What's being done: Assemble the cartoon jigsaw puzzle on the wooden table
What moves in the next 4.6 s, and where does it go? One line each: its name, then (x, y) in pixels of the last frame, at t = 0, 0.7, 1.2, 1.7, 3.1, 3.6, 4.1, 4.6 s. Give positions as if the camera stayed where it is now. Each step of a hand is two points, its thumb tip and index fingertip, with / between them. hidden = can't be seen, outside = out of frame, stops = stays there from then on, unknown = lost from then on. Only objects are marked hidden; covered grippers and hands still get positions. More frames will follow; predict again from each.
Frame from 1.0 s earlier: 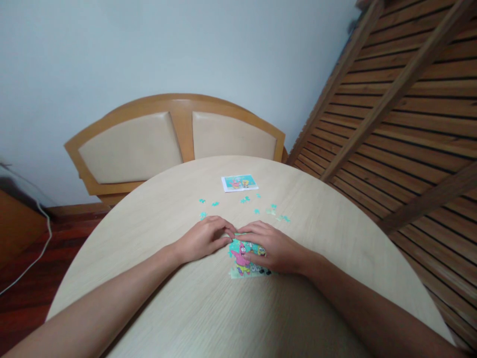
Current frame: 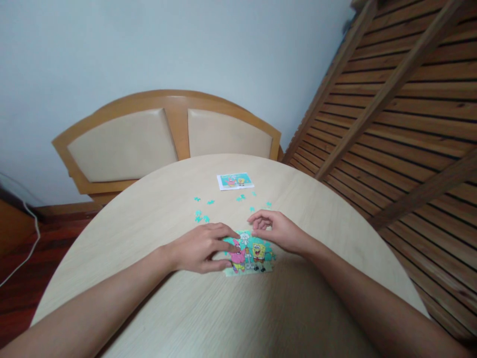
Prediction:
left hand: (232, 267)/(242, 255) (232, 267)/(243, 255) (232, 267)/(243, 255) (232, 268)/(243, 255) (228, 252)/(237, 240) (228, 251)/(239, 237) stops
right hand: (251, 233)/(248, 224) (251, 230)/(247, 218) (253, 232)/(247, 220) (253, 233)/(249, 228) (273, 219)/(268, 203) (283, 221)/(277, 215) (282, 222)/(272, 218) (280, 225)/(275, 222)

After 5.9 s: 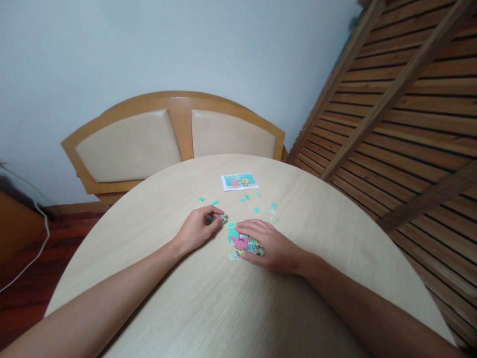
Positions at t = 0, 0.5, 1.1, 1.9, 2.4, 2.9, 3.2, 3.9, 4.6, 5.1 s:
teal puzzle piece: (202, 200) (202, 200) (202, 200) hidden hidden (201, 206) (214, 209) (226, 242) (230, 245) (231, 244)
left hand: (224, 217)/(225, 217) (224, 223)/(228, 221) (225, 226)/(227, 224) (212, 210)/(214, 205) (202, 205)/(206, 205) (199, 207)/(202, 205) (211, 212)/(213, 208) (228, 236)/(233, 227) (233, 238)/(237, 231) (236, 242)/(242, 237)

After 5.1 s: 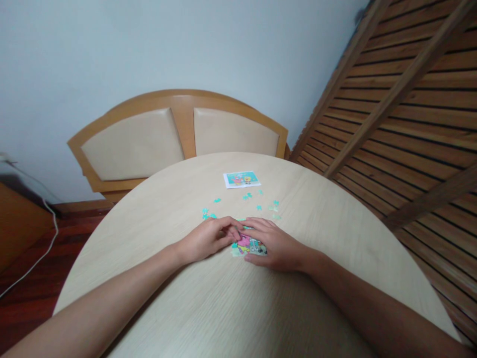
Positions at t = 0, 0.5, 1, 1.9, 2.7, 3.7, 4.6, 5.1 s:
left hand: (238, 239)/(244, 234) (237, 240)/(245, 236) (234, 244)/(240, 240) (228, 244)/(233, 246) (211, 213)/(211, 213) (217, 217)/(219, 216) (232, 242)/(241, 232) (233, 244)/(242, 232)
right hand: (246, 261)/(236, 235) (245, 260)/(236, 233) (245, 260)/(235, 232) (245, 257)/(237, 231) (244, 257)/(237, 231) (245, 257)/(238, 228) (278, 218)/(277, 216) (281, 223)/(277, 220)

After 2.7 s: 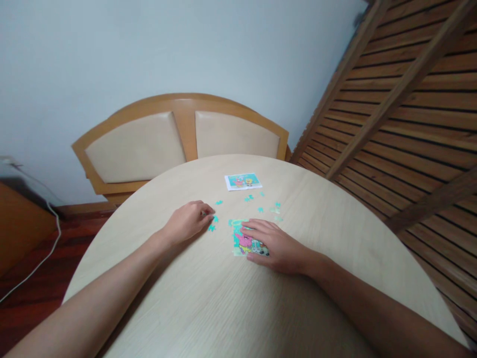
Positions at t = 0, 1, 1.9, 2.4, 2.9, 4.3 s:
partly assembled cartoon jigsaw puzzle: (250, 241) (250, 241) (250, 241) (256, 237) (248, 229) (248, 228)
pale green puzzle piece: (278, 219) (278, 219) (279, 219) (278, 223) (278, 221) (266, 233)
left hand: (213, 215)/(213, 215) (219, 219)/(221, 218) (234, 244)/(243, 234) (235, 246)/(244, 234) (233, 233)/(235, 227) (236, 240)/(241, 230)
right hand: (247, 260)/(238, 233) (247, 259)/(240, 230) (280, 220)/(279, 218) (283, 225)/(279, 222) (284, 226)/(275, 223) (268, 233)/(264, 232)

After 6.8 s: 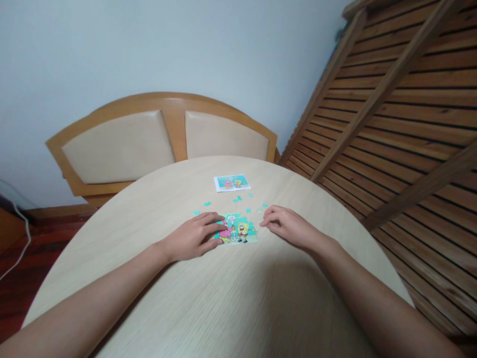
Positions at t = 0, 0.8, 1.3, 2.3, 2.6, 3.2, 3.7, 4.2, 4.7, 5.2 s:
pale green puzzle piece: (263, 211) (265, 221) (265, 223) (242, 229) (232, 235) (218, 239) (219, 241) stops
left hand: (222, 241)/(229, 230) (222, 241)/(232, 231) (221, 241)/(232, 230) (230, 232)/(232, 231) (231, 237)/(234, 239) (215, 240)/(218, 244) (216, 239)/(219, 242) (216, 246)/(218, 241) (217, 245)/(217, 242) (218, 237)/(219, 229)
right hand: (267, 223)/(260, 228) (265, 226)/(266, 224) (265, 227)/(266, 224) (242, 231)/(243, 228) (233, 238)/(234, 236) (234, 251)/(224, 240) stops

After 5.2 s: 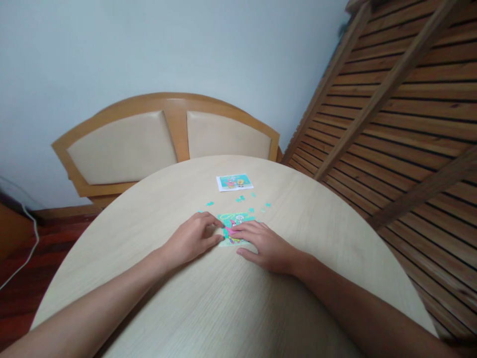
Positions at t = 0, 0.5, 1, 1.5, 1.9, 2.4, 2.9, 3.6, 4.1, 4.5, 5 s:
small turquoise puzzle piece: (242, 198) (242, 198) (242, 197) (241, 196) (242, 197) (242, 197) (243, 198) (251, 206) (264, 226) stops
left hand: (222, 237)/(223, 229) (227, 241)/(229, 222) stops
right hand: (238, 253)/(228, 239) (250, 205)/(247, 202) (244, 198)/(243, 196) (242, 198)/(241, 196) (244, 199)/(242, 199) (245, 200)/(242, 197) (245, 201)/(245, 198) (254, 205)/(248, 206) (266, 225)/(262, 228) (268, 227)/(264, 229) (269, 228)/(264, 227)

